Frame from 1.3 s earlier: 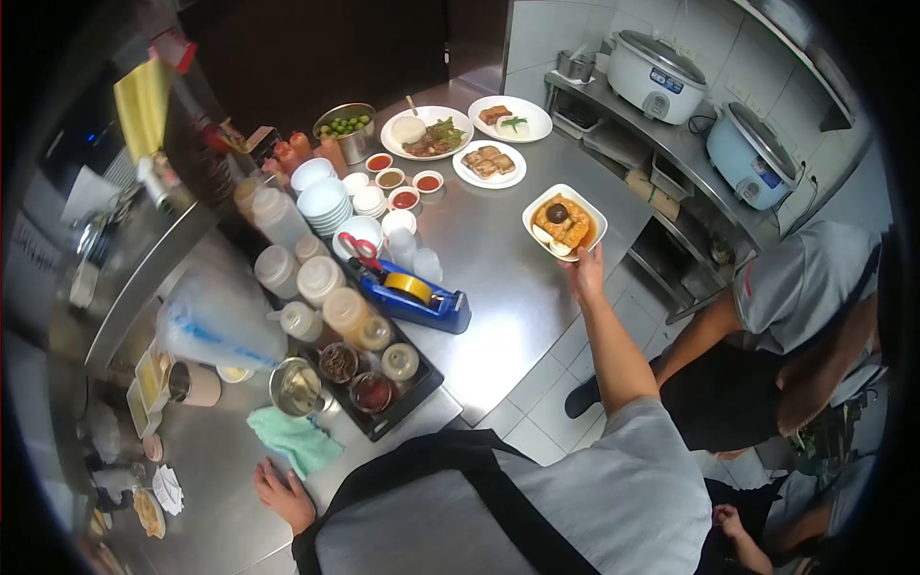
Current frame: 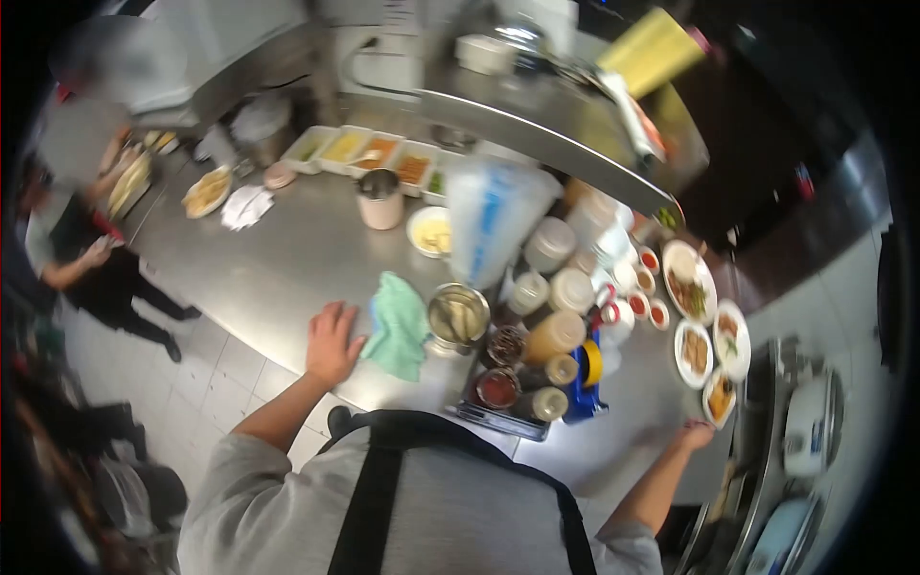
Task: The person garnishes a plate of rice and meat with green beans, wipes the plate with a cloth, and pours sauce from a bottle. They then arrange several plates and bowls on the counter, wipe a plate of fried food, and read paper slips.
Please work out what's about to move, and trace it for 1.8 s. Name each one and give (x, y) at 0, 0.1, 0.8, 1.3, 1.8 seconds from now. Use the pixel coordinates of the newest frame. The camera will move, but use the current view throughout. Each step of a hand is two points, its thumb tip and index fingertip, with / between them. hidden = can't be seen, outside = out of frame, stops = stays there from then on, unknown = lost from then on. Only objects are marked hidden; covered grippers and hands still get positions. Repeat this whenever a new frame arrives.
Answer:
white paper order slip: hidden hidden hidden (258, 74) (194, 166)
left hand: (363, 341)/(353, 309) (359, 340)/(348, 309) (240, 330)/(230, 300) (188, 300)/(181, 263) (203, 170)/(199, 158)
right hand: (706, 422)/(705, 418) (766, 389)/(759, 387) unknown

